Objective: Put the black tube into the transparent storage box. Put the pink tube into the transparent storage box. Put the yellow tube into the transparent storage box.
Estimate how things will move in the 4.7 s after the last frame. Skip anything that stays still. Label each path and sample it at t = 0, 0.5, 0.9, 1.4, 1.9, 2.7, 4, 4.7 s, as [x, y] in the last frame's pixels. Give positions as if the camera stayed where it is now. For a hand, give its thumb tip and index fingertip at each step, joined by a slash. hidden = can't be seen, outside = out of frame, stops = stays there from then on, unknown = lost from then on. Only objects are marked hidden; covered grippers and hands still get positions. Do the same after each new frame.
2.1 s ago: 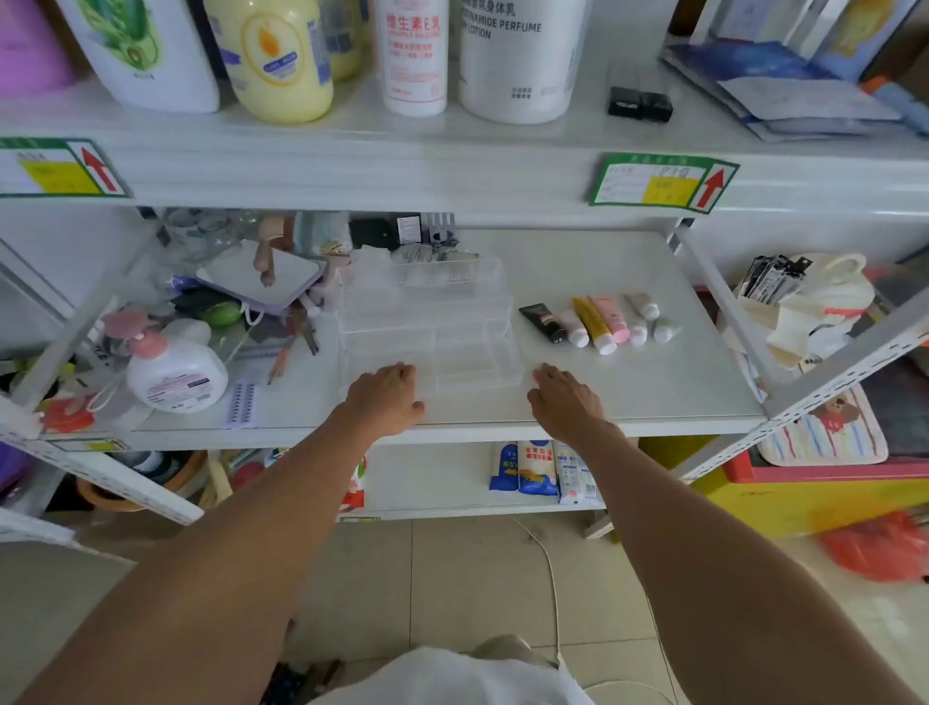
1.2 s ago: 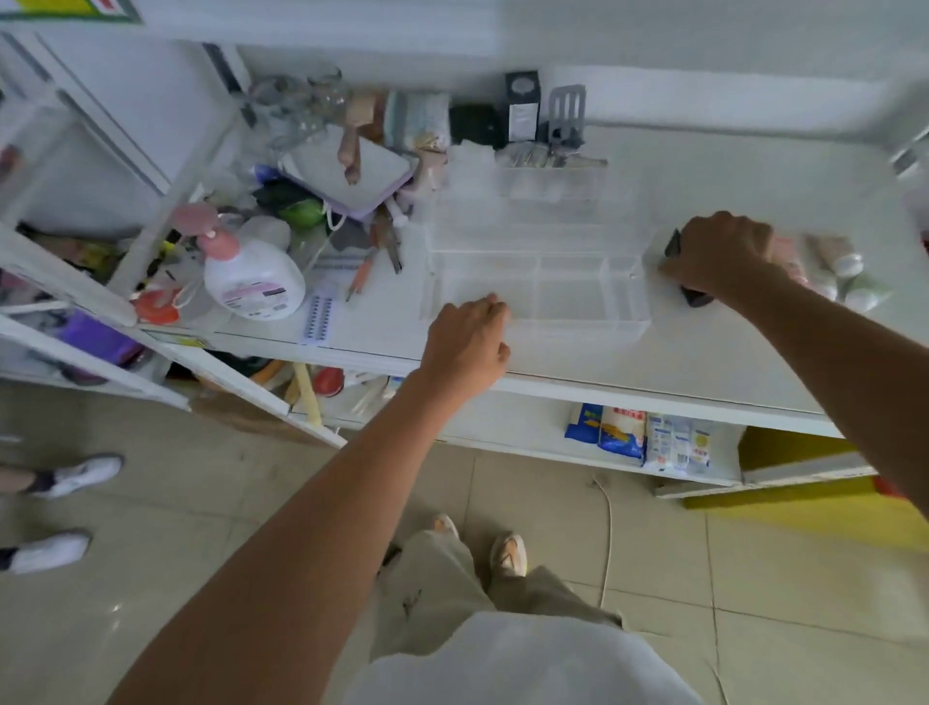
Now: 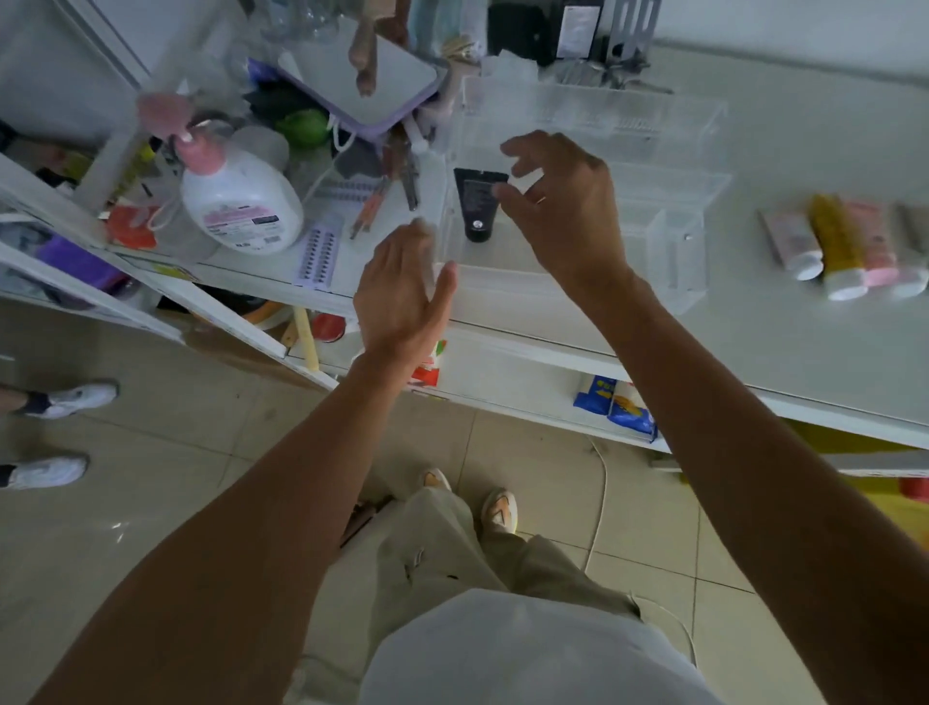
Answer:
short pale pink tube: [794, 243] [794, 243] [792, 227] [788, 202] [784, 168] [528, 204] [586, 250] [543, 224]
yellow tube: [836, 246] [836, 246] [836, 246] [836, 246] hidden hidden [828, 242] [819, 258]
left hand: [451, 254]/[426, 229] [470, 280]/[422, 229] [470, 284]/[424, 231] [469, 278]/[425, 234] [469, 281]/[423, 233] [468, 291]/[426, 248] [590, 289]/[584, 214] [535, 206]/[530, 198]
right hand: [506, 182]/[512, 155] [811, 266]/[822, 248] [769, 246]/[812, 227] [797, 277]/[828, 261] [790, 144]/[797, 168] [547, 206]/[544, 190] [822, 286]/[858, 265] [822, 301]/[865, 276]

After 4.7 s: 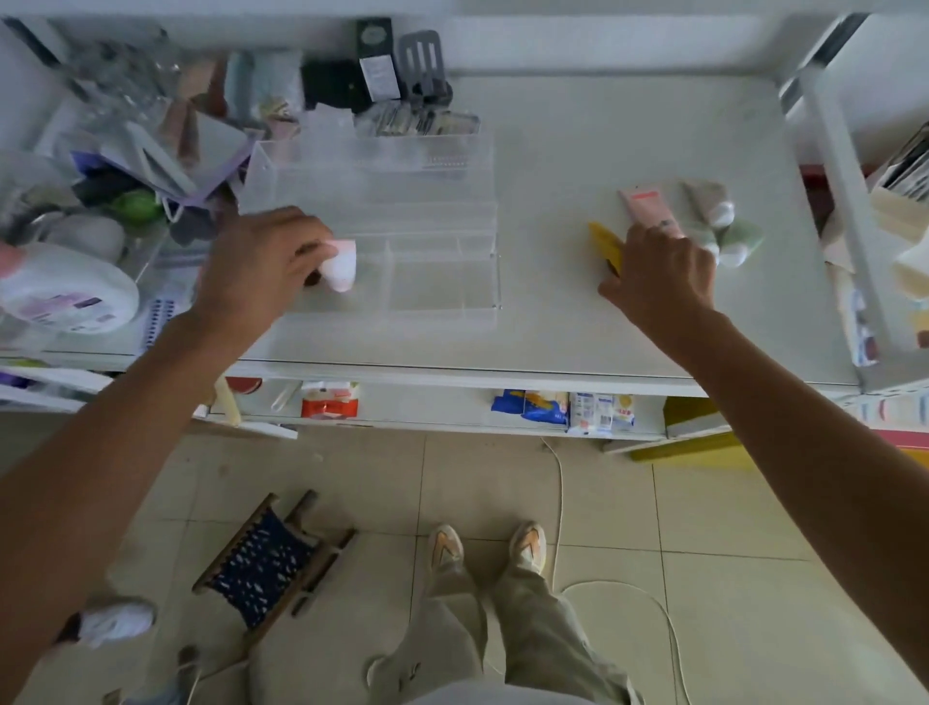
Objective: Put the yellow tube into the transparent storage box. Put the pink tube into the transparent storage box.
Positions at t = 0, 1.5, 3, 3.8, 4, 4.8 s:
yellow tube: [607, 247] [355, 233] [363, 239] stops
long pink tube: [652, 212] [652, 212] [642, 205] [561, 220] [401, 274] [269, 261]
left hand: [320, 250]/[318, 243] [242, 319]/[229, 285] unknown
right hand: [616, 284]/[645, 256] [342, 254]/[368, 250] [634, 219]/[668, 197] [558, 216]/[562, 204] [395, 268]/[414, 263] [263, 266]/[288, 274]

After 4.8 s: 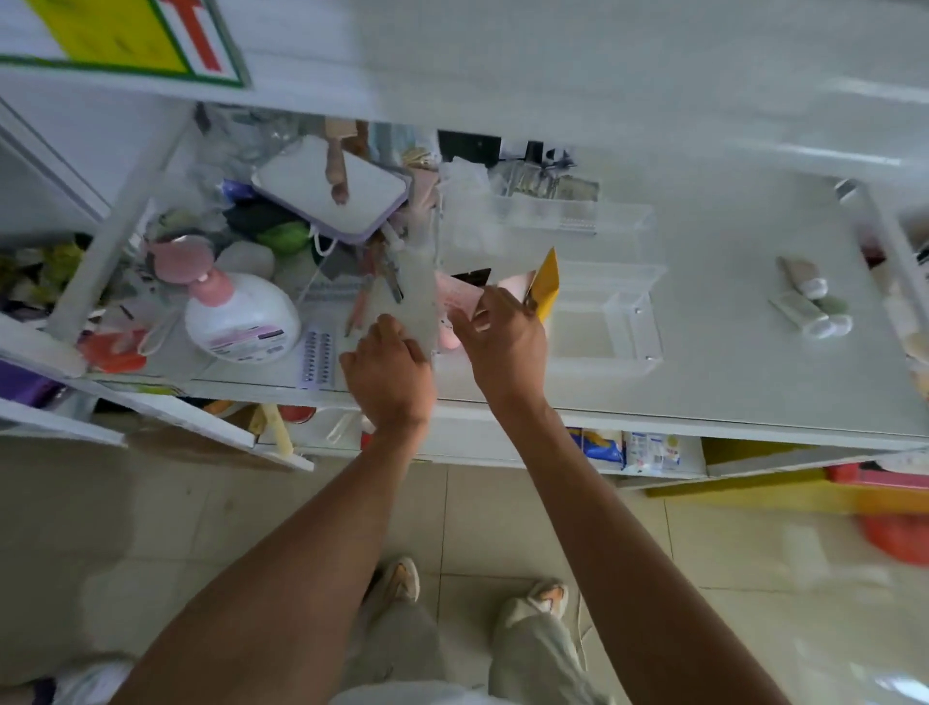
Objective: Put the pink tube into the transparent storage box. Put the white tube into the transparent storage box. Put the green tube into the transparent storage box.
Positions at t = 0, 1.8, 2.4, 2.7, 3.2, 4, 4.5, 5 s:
beige tube with white cap: [804, 276] [770, 303] [761, 306] [749, 306] [718, 312] [757, 290] [609, 387] [650, 299]
white tube: [803, 313] hidden hidden hidden hidden [771, 342] [644, 406] [675, 377]
pale green tube: [836, 314] hidden hidden hidden hidden [739, 348] [617, 434] [656, 404]
left hand: [394, 337]/[398, 342] [394, 347]/[377, 335] [400, 358]/[411, 346] [397, 347]/[404, 345] [399, 355]/[403, 336] [386, 327]/[375, 319] [606, 389]/[619, 361] [639, 297]/[619, 291]
right hand: [460, 310]/[481, 319] [766, 328]/[786, 312] [754, 321]/[784, 311] [749, 320]/[774, 302] [708, 324]/[732, 309] [799, 292]/[745, 296] [618, 351]/[592, 392] [675, 312]/[613, 365]

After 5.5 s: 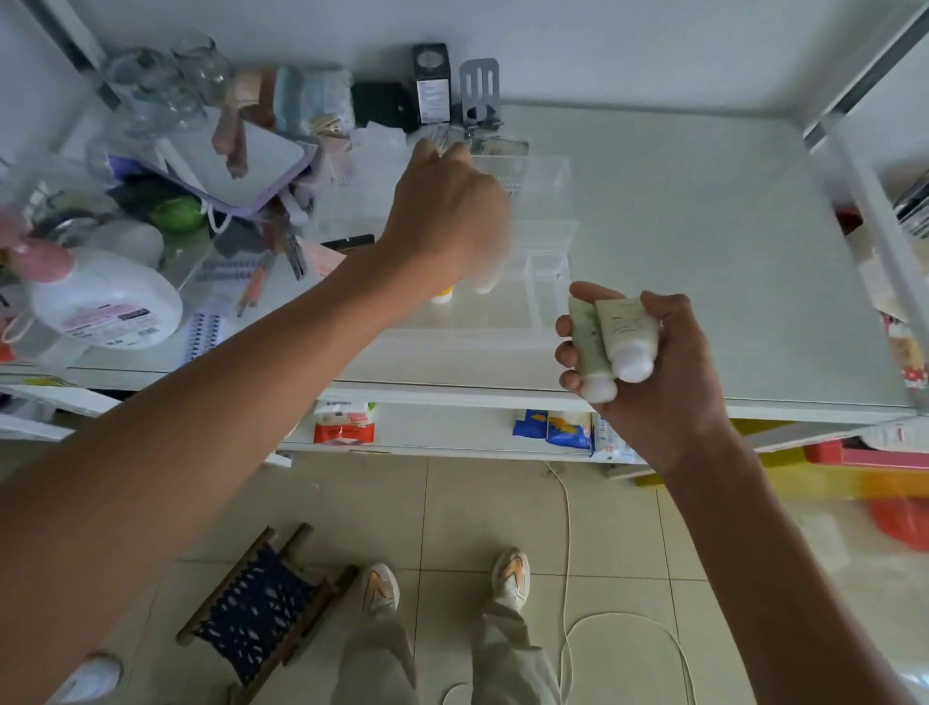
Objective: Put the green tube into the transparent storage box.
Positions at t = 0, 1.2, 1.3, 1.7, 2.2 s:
beige tube with white cap: [489, 272] [506, 284] [506, 284] [506, 284] hidden
white tube: [629, 336] [543, 237] [533, 225] [512, 272] [499, 281]
pale green tube: [589, 347] [588, 272] [598, 251] [590, 261] [530, 267]
left hand: [497, 237]/[489, 229] [521, 233]/[514, 217] [518, 222]/[512, 207] [505, 255]/[506, 247] [489, 236]/[484, 236]
right hand: [626, 299]/[566, 294] [604, 227]/[580, 250] [611, 229]/[609, 237] [615, 254]/[605, 251] [553, 255]/[565, 265]

